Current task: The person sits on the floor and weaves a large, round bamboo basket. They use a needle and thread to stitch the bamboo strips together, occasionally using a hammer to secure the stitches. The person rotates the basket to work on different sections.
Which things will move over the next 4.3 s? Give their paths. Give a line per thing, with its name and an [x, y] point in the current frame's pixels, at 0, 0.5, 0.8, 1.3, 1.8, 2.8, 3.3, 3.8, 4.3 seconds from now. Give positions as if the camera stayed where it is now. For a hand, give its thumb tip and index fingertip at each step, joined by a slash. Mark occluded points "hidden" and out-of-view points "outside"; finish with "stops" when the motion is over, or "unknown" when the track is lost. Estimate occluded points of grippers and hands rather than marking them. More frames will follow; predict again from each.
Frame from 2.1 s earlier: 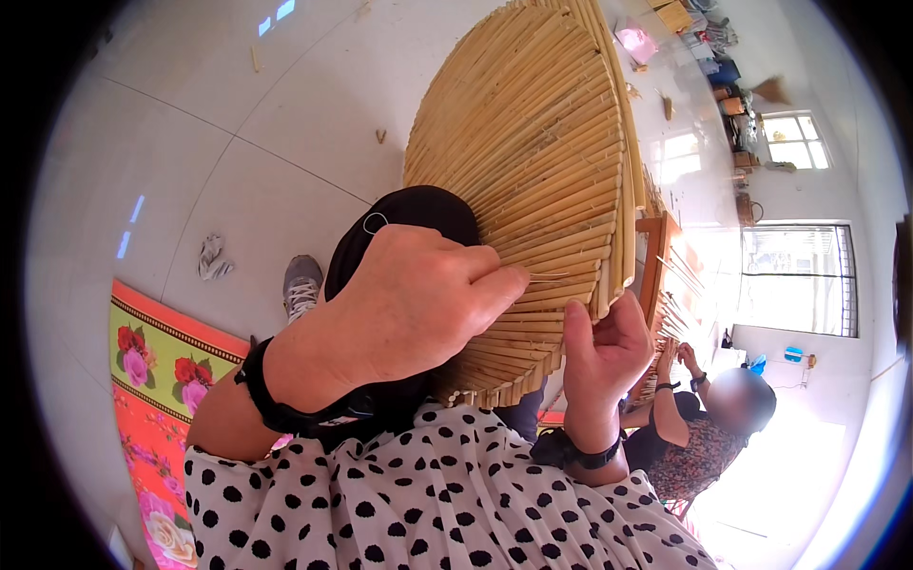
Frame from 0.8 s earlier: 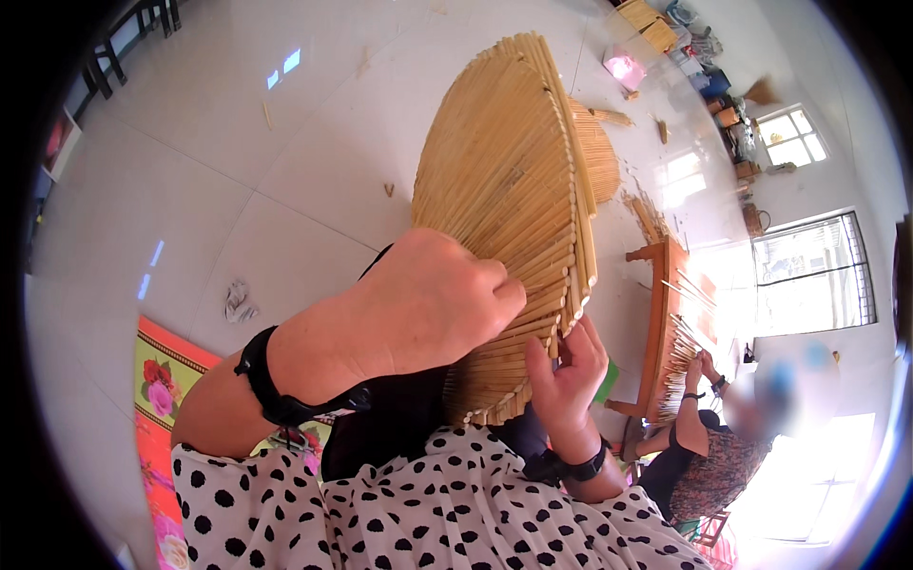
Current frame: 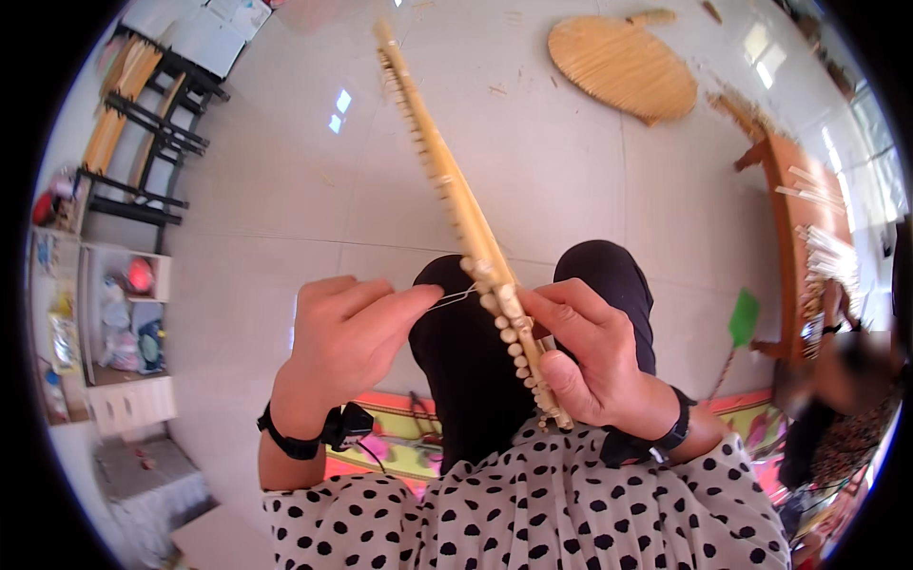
round woven bamboo mat: [468, 228] [468, 209] [469, 204] [467, 207] [472, 206] [478, 205] [477, 203] [474, 197] [483, 200]
left hand: [408, 308]/[427, 294] [384, 330]/[396, 316] [387, 337]/[399, 319] [390, 332]/[409, 312] [392, 333]/[413, 310] [438, 314]/[449, 298] [431, 326]/[444, 308] [427, 327]/[441, 314] [430, 328]/[453, 311]
right hand: [541, 358]/[525, 291] [511, 373]/[507, 293] [507, 377]/[506, 302] [509, 382]/[509, 319] [513, 383]/[514, 317] [502, 381]/[517, 304] [510, 390]/[513, 306] [509, 393]/[514, 308] [513, 394]/[522, 305]

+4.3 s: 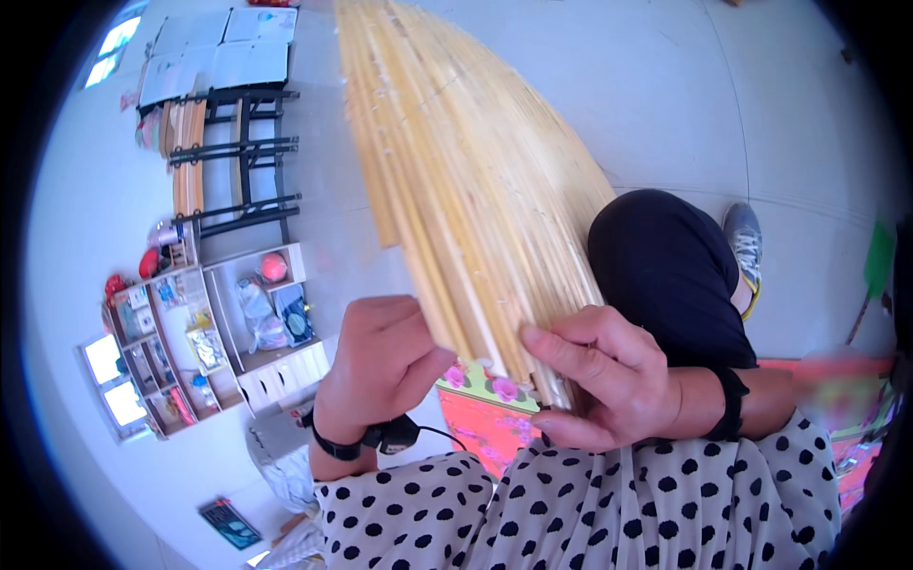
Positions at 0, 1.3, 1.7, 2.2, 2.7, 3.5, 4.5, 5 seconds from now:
round woven bamboo mat: [478, 192] [504, 194] [487, 186] [478, 187] [475, 185] [480, 184] [533, 225] [537, 230]
dark metal pliers: hidden hidden hidden hidden hidden hidden [464, 402] [555, 343]
left hand: [453, 341]/[472, 324] [493, 317]/[501, 314] [466, 329]/[474, 320] [452, 324]/[458, 312] [446, 313]/[457, 296] [454, 317]/[460, 304] [437, 270]/[425, 242] [572, 364]/[565, 359]
right hand: [535, 413]/[527, 330] [555, 385]/[553, 318] [546, 387]/[539, 323] [541, 394]/[531, 323] [536, 397]/[524, 327] [540, 392]/[526, 330] [565, 362]/[583, 304] [612, 317]/[633, 294]

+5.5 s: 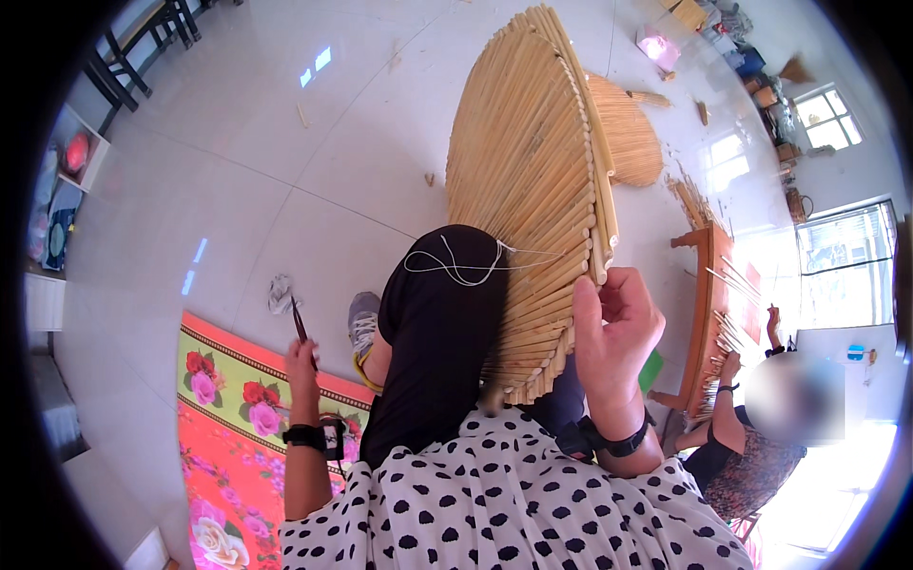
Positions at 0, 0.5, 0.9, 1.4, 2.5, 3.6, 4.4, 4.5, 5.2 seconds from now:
round woven bamboo mat: [531, 192] [525, 197] [524, 192] [523, 185] [524, 204] [524, 204] [519, 202] [519, 201] [514, 177]
needle with white thread: [539, 255] [539, 255] [539, 255] [539, 255] [586, 290] [542, 387] [540, 270] [545, 272] [560, 265]
dark metal pliers: [300, 328] [503, 308] [526, 301] [537, 298] [437, 327] [321, 390] stops
left hand: [306, 340]/[313, 342] [494, 366]/[484, 368] [522, 349]/[516, 350] [535, 341]/[526, 340] [424, 369]/[411, 373] [506, 400]/[517, 384] [497, 286]/[507, 268] [497, 286]/[509, 267] [502, 286]/[531, 257]
right hand: [574, 282]/[596, 286] [575, 256]/[601, 293] [581, 252]/[600, 284] [574, 250]/[601, 288] [590, 301]/[598, 302] [572, 388]/[569, 377] [563, 287]/[584, 280] [563, 289]/[583, 282] [569, 300]/[592, 310]

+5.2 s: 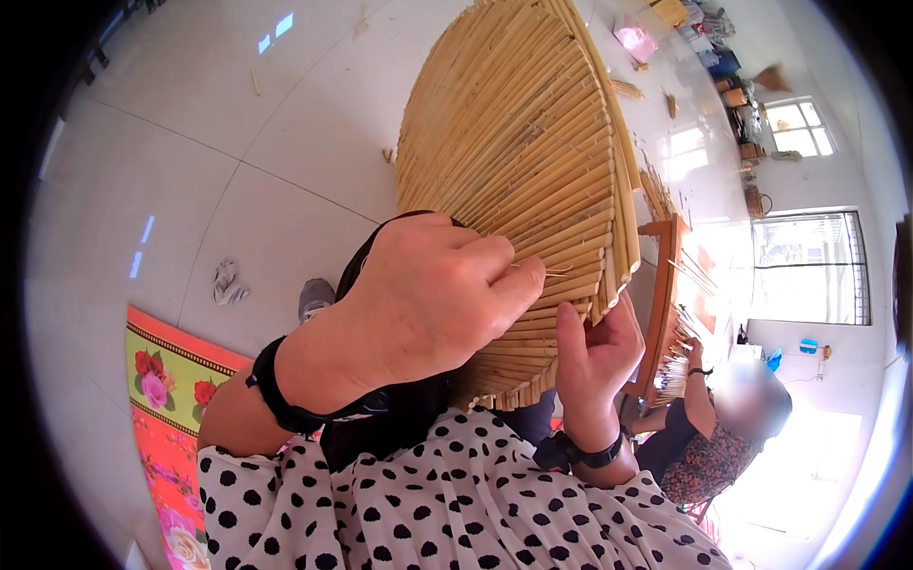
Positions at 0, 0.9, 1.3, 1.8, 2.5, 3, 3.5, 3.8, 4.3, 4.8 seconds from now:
round woven bamboo mat: [521, 171] [535, 171] [541, 171] [556, 163] [569, 174] [581, 209] [509, 197] [498, 185] stops
needle with white thread: [556, 272] [561, 271] hidden hidden [568, 256] [488, 258] hidden hidden hidden hidden
left hand: [492, 295]/[529, 265] [500, 287]/[531, 263] [511, 271]/[529, 267] [539, 251]/[554, 244] [518, 260]/[547, 245] [469, 251]/[511, 241] [418, 281]/[455, 268] [418, 288]/[452, 270] [430, 288]/[456, 274] [451, 292]/[473, 278]
right hand: [557, 306]/[580, 318] [558, 307]/[576, 305] [559, 308]/[577, 304] [584, 288]/[597, 292] [574, 299]/[575, 272] [566, 317]/[558, 261] [516, 323]/[528, 280] [522, 326]/[534, 277] [526, 331]/[540, 269] [525, 338]/[535, 270]

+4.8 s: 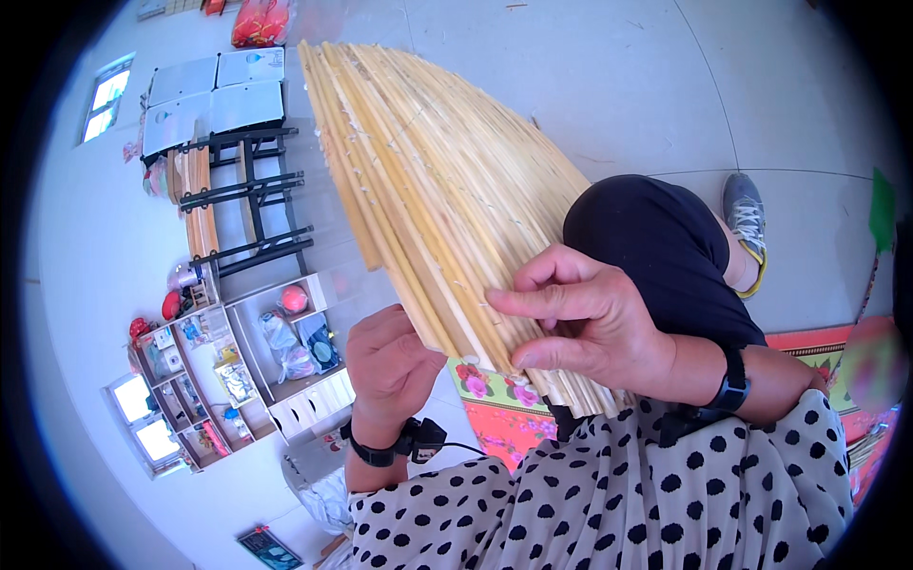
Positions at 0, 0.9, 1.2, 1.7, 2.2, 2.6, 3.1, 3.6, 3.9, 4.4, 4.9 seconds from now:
round woven bamboo mat: [449, 217] [449, 229] [463, 207] [449, 203] [492, 194] [484, 195] [489, 194] [485, 198] [461, 170] [471, 162] [479, 200]
left hand: [450, 342]/[448, 332] [481, 327]/[470, 324] [479, 327]/[472, 326] [506, 308]/[500, 306] [492, 313]/[476, 315] [500, 311]/[475, 321] [498, 311]/[478, 322] [487, 318]/[461, 328] [483, 323]/[462, 324] [483, 307]/[467, 308] [484, 305]/[480, 303]
right hand: [514, 366]/[488, 303] [508, 345]/[527, 307] [532, 323]/[541, 299] [529, 303]/[567, 318] [572, 265]/[629, 320] [564, 269]/[606, 299] [570, 270]/[610, 293] [565, 273]/[607, 295] [571, 269]/[612, 286] [580, 260]/[623, 282] [560, 278]/[605, 308]

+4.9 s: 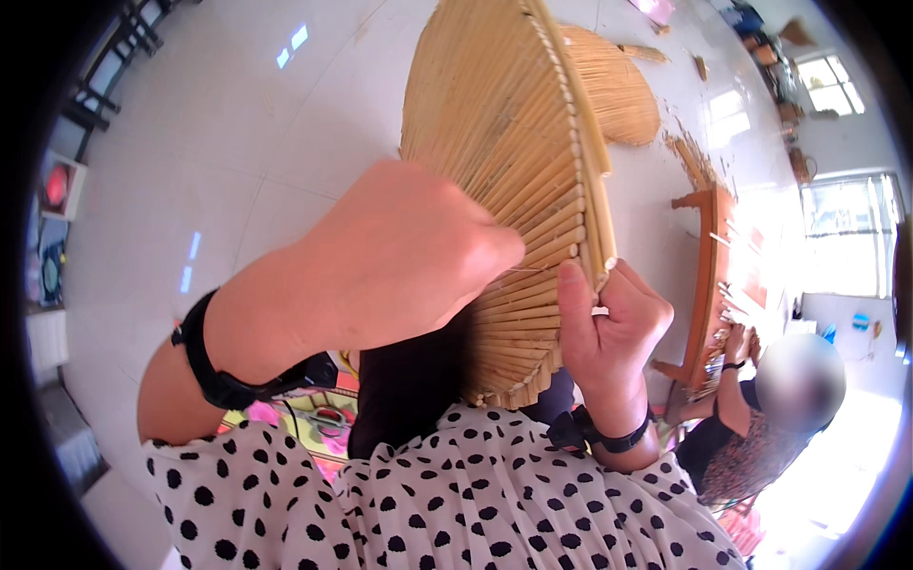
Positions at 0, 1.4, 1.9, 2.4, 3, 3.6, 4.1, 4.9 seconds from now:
round woven bamboo mat: [514, 178] [525, 165] [527, 162] [522, 162] [525, 161] [524, 163] [519, 161] [531, 169]
left hand: [469, 265]/[475, 260] [413, 270]/[437, 255] [426, 250]/[443, 236] [434, 247]/[459, 234] [451, 252]/[471, 235] [465, 263]/[487, 239] [458, 276]/[481, 250] [466, 267]/[488, 255]
right hand: [560, 267]/[585, 298] [526, 368]/[541, 286] [531, 369]/[546, 290] [538, 380]/[529, 297] [535, 375]/[533, 294] [521, 366]/[548, 285] [519, 368]/[545, 288] [530, 355]/[554, 286]

